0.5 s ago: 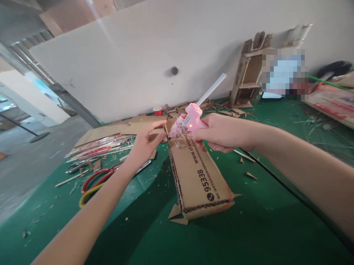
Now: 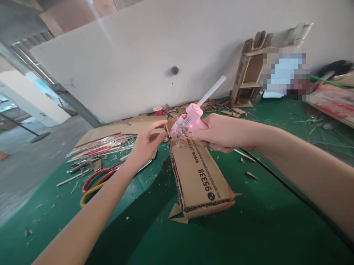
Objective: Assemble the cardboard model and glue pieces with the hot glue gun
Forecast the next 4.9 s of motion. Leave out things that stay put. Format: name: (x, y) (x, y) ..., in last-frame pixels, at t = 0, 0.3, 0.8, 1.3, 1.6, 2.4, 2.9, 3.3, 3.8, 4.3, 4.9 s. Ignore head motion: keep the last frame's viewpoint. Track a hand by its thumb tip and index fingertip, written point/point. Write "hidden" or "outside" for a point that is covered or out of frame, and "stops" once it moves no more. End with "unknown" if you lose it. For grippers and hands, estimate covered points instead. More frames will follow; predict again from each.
pink hot glue gun: (191, 121) (194, 115) (197, 112) (198, 112) (197, 114) (187, 120) (189, 119) (184, 119) (185, 119) (186, 116) (186, 112)
right hand: (191, 138)/(210, 142) (195, 134)/(208, 139) (200, 129)/(211, 135) (201, 130)/(212, 134) (200, 133)/(210, 138) (189, 136)/(199, 139) (190, 135)/(205, 139) (187, 132)/(197, 138) (188, 134)/(197, 140) unknown

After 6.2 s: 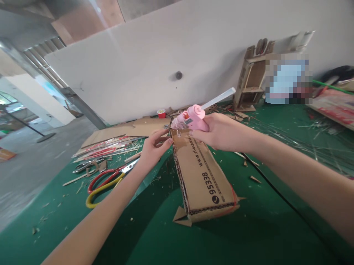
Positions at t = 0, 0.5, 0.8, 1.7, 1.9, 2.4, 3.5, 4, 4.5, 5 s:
pink hot glue gun: (191, 119) (189, 124) (192, 117) (187, 122) (186, 122) (192, 120) (191, 121) (198, 119) (207, 115) (230, 83)
right hand: (193, 133)/(209, 136) (193, 137)/(206, 141) (193, 131)/(208, 137) (192, 136)/(205, 139) (189, 135)/(201, 140) (194, 133)/(212, 139) (197, 134)/(211, 138) (197, 130)/(216, 136) (204, 124)/(222, 132) (224, 104)/(244, 111)

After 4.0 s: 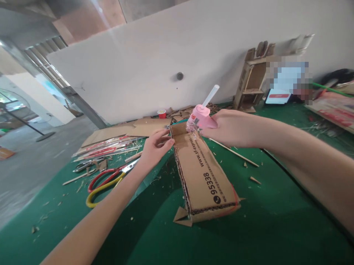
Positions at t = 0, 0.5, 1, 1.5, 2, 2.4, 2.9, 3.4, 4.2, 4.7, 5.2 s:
pink hot glue gun: (200, 119) (210, 115) (233, 84) (241, 115) (236, 131) (233, 132) (256, 134) (260, 151) (245, 176) stops
small cardboard piece: hidden hidden hidden (153, 157) (153, 157) (154, 159) (147, 127) (178, 140) (183, 144) stops
left hand: (174, 140)/(174, 131) (174, 140)/(174, 130) (175, 141)/(172, 129) (149, 137)/(152, 132) (157, 160)/(156, 158) (160, 159)/(157, 153) (158, 129)/(153, 126) (185, 145)/(186, 145) (182, 147)/(184, 145) stops
right hand: (199, 130)/(218, 136) (206, 124)/(224, 132) (226, 105)/(246, 112) (226, 126)/(226, 129) (222, 140)/(222, 140) (222, 141)/(221, 140) (232, 143)/(227, 143) (238, 161)/(230, 169) (222, 179)/(224, 185) (221, 182)/(227, 188) (220, 180)/(233, 191)

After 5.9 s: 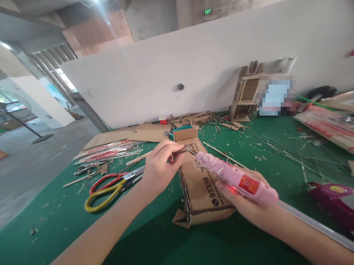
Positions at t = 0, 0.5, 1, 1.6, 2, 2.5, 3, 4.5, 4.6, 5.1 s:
pink hot glue gun: (236, 178) (235, 169) (236, 174) (236, 169) (237, 169) (235, 176) (235, 183) (237, 171) (237, 169) (248, 171)
right hand: (216, 181)/(224, 190) (217, 176)/(224, 189) (217, 179)/(223, 190) (218, 175)/(219, 186) (219, 176)/(220, 185) (216, 181)/(219, 188) (214, 186)/(219, 189) (217, 177)/(217, 184) (218, 177)/(220, 187) (222, 176)/(221, 180)

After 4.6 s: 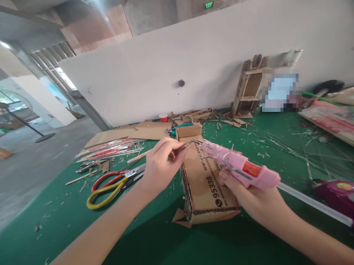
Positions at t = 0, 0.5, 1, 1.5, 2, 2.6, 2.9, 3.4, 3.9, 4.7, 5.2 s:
pink hot glue gun: (241, 166) (253, 167) (237, 185) (235, 185) (235, 179) (237, 171) (235, 182) (233, 184) (235, 180) (234, 185) (233, 186)
left hand: (185, 150)/(186, 148) (179, 146)/(184, 143) (183, 148)/(184, 138) (183, 149)/(182, 128) (183, 149)/(179, 135) (182, 149)/(177, 137) (185, 149)/(182, 134) (184, 150)/(185, 140) stops
right hand: (220, 173)/(223, 184) (226, 173)/(225, 176) (219, 183)/(226, 190) (217, 184)/(226, 189) (216, 181)/(226, 189) (219, 177)/(231, 188) (215, 183)/(222, 184) (214, 187)/(219, 187) (214, 181)/(224, 189) (216, 185)/(224, 190) (217, 187)/(221, 189)

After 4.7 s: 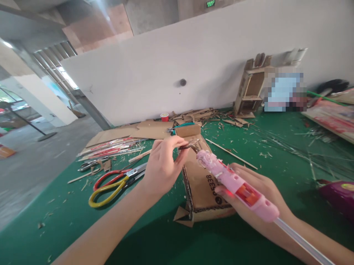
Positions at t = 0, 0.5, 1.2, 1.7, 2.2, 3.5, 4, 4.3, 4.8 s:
pink hot glue gun: (237, 185) (236, 187) (238, 174) (235, 184) (253, 161) (230, 126) (230, 126) (230, 126) hidden
small cardboard piece: (186, 146) (186, 146) (186, 145) (187, 146) (182, 142) (181, 135) (185, 140) (186, 140) (211, 125)
left hand: (185, 148)/(185, 141) (185, 149)/(186, 142) (183, 149)/(181, 143) (185, 150)/(183, 144) (181, 146)/(178, 138) (180, 138)/(171, 130) (186, 142)/(175, 135) (187, 142)/(178, 138) (169, 128)/(165, 142)
right hand: (218, 186)/(227, 190) (219, 188)/(223, 189) (218, 178)/(235, 190) (218, 186)/(230, 192) (229, 167)/(234, 163) (231, 156)/(230, 152) (196, 155)/(193, 160) (198, 153)/(195, 159) (217, 122)/(216, 126)

